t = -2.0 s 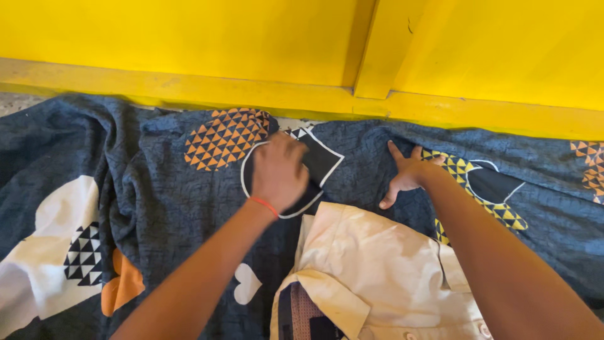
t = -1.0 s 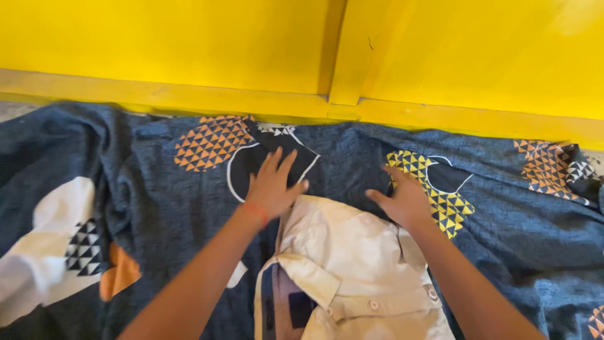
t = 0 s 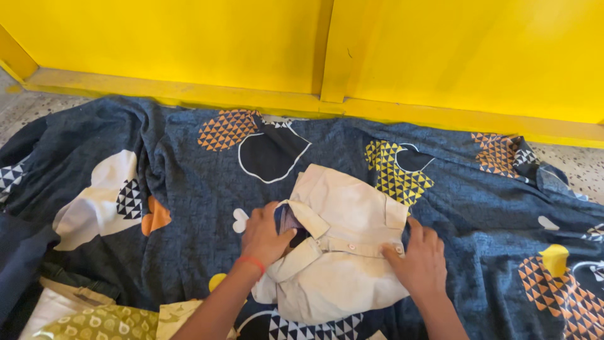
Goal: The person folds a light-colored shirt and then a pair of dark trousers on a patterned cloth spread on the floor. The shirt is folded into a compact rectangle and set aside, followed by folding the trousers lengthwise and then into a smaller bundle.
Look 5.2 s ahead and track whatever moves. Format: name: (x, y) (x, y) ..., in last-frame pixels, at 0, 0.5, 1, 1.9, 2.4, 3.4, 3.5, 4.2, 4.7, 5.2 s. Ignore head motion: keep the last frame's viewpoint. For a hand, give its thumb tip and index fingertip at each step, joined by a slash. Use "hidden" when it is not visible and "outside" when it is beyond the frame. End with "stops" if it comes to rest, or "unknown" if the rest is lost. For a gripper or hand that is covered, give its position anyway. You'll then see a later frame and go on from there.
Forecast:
cream collared shirt: (332, 246) (338, 238) (337, 242) (338, 244) (342, 245) (235, 166) (223, 134) (220, 150) (213, 141) (215, 131)
left hand: (293, 232)/(275, 204) (281, 264)/(283, 252) (281, 260)/(272, 229) (301, 234)/(273, 230) (313, 238)/(316, 234) (191, 147)/(203, 134) (175, 119)/(186, 107) (177, 157)/(150, 144) (188, 152)/(155, 147) (193, 142)/(161, 132)
right hand: (384, 250)/(413, 220) (306, 287)/(304, 269) (310, 294)/(303, 273) (368, 254)/(387, 251) (369, 252)/(372, 246) (279, 147)/(270, 147) (264, 118)/(259, 119) (268, 156)/(286, 149) (229, 166)/(249, 142) (229, 156)/(248, 131)

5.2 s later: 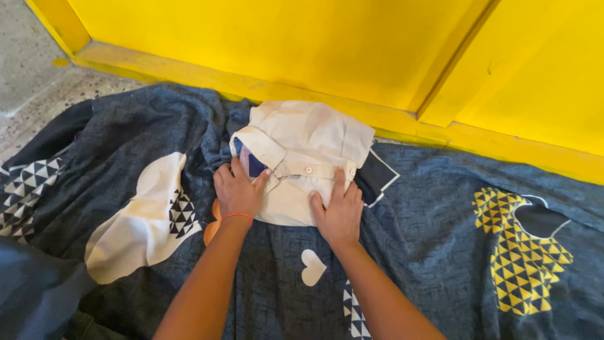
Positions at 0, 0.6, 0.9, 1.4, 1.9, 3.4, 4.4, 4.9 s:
cream collared shirt: (300, 162) (298, 164) (298, 164) (298, 164) (298, 164) (299, 168) (298, 196) (298, 196)
slate blue garment: (36, 293) (36, 293) (36, 293) (36, 293) (36, 293) (36, 293) (36, 293) outside
left hand: (269, 172)/(232, 156) (395, 228)/(381, 193) (393, 218)/(380, 185) (391, 213)/(378, 179) (389, 215)/(379, 180) (296, 191)/(281, 131) outside/(87, 278) outside
right hand: (313, 196)/(340, 168) (420, 199)/(437, 180) (419, 191)/(436, 173) (417, 176)/(433, 157) (401, 252)/(415, 221) (307, 165)/(317, 145) outside/(181, 322) outside

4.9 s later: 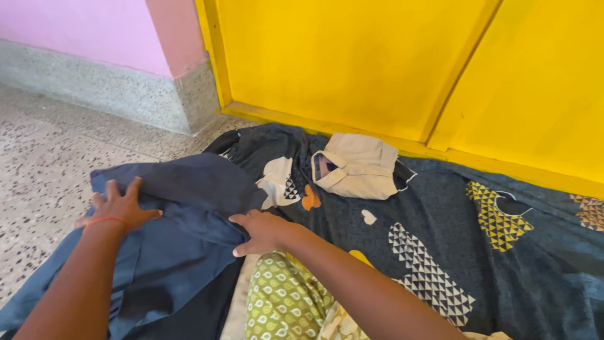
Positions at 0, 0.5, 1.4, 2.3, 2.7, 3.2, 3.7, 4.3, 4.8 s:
black trousers: (203, 312) (203, 312) (164, 274) (230, 235) (370, 187) (500, 236) (399, 261) (402, 262) (418, 256)
slate blue garment: (156, 236) (152, 243) (268, 161) (260, 181) (260, 181) (260, 181) (254, 180) (240, 191) (240, 191)
left hand: (160, 214)/(137, 180) (158, 191)/(151, 191) (162, 195)/(141, 178) (248, 161)/(236, 148) (333, 169)/(318, 139) (376, 224)/(366, 212) (299, 199)/(278, 179) (370, 256)/(366, 233) (361, 239)/(359, 228)
right hand: (238, 256)/(233, 217) (194, 261)/(210, 189) (276, 125)/(274, 122) (241, 193)/(243, 181) (383, 148)/(388, 142) (458, 206)/(478, 194) (408, 272)/(414, 259) (452, 266)/(468, 258) (484, 250)/(495, 247)

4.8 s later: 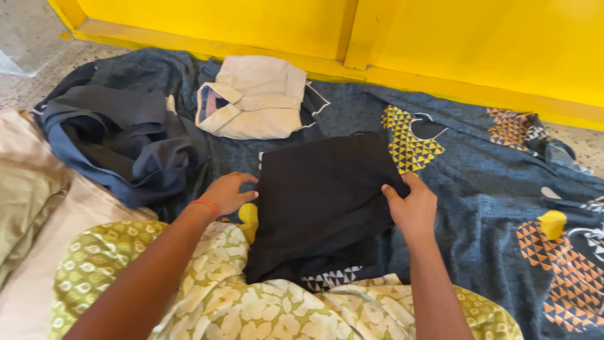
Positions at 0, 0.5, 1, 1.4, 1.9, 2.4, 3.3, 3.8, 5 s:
black trousers: (323, 203) (323, 216) (310, 217) (307, 214) (309, 218) (317, 203) (325, 218) (340, 218) (352, 220)
left hand: (254, 196)/(254, 181) (288, 206)/(271, 176) (273, 203)/(261, 180) (272, 206)/(274, 191) (264, 199)/(261, 183) (223, 176)/(229, 167) (316, 238)/(321, 190) (316, 239)/(321, 190) (360, 255)/(365, 198)
right hand: (386, 190)/(399, 184) (270, 251)/(266, 248) (341, 193)/(347, 190) (262, 260)/(268, 221) (362, 208)/(384, 198) (424, 198)/(425, 189) (367, 233)/(370, 220) (488, 231)/(501, 215) (439, 233)/(459, 210)

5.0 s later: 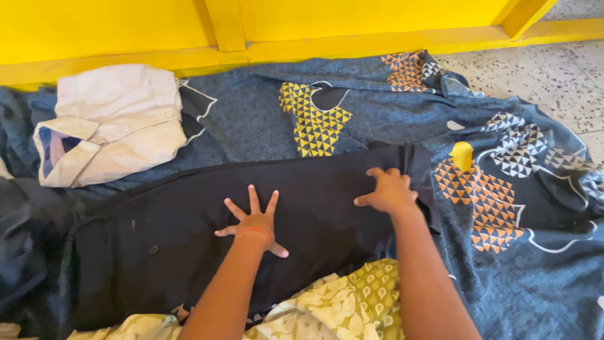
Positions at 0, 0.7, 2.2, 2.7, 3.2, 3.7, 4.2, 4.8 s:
black trousers: (269, 222) (277, 216) (316, 213) (323, 202) (328, 200) (337, 202) (334, 198) (318, 199)
left hand: (287, 258)/(276, 192) (327, 238)/(321, 180) (351, 238)/(348, 178) (349, 238)/(349, 177) (338, 237)/(371, 182) stops
right hand: (360, 202)/(373, 170) (444, 184)/(455, 178) (494, 200)/(516, 219) (512, 202)/(549, 189) (507, 201)/(531, 190) (543, 184)/(560, 183) (450, 175)/(470, 159) (387, 189)/(397, 160)

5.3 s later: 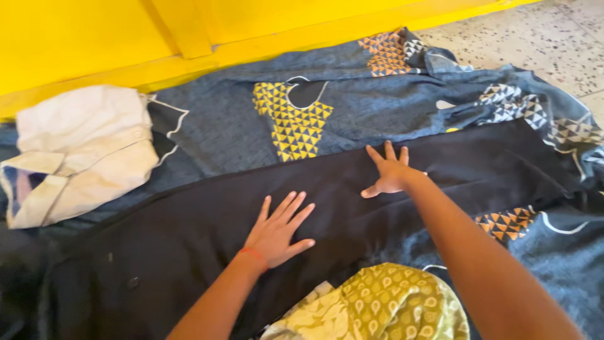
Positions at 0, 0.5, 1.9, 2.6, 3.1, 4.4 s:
black trousers: (297, 212) (289, 223) (244, 261) (264, 232) (248, 231) (236, 192)
left hand: (312, 245)/(311, 203) (155, 227)/(140, 212) outside (98, 239)/(62, 232) (25, 203)/outside (68, 291)/(20, 269)
right hand: (365, 198)/(369, 147) (361, 192)/(356, 151) (385, 238)/(381, 239) (307, 166)/(306, 148) (308, 146)/(315, 143) (143, 338)/(118, 300)

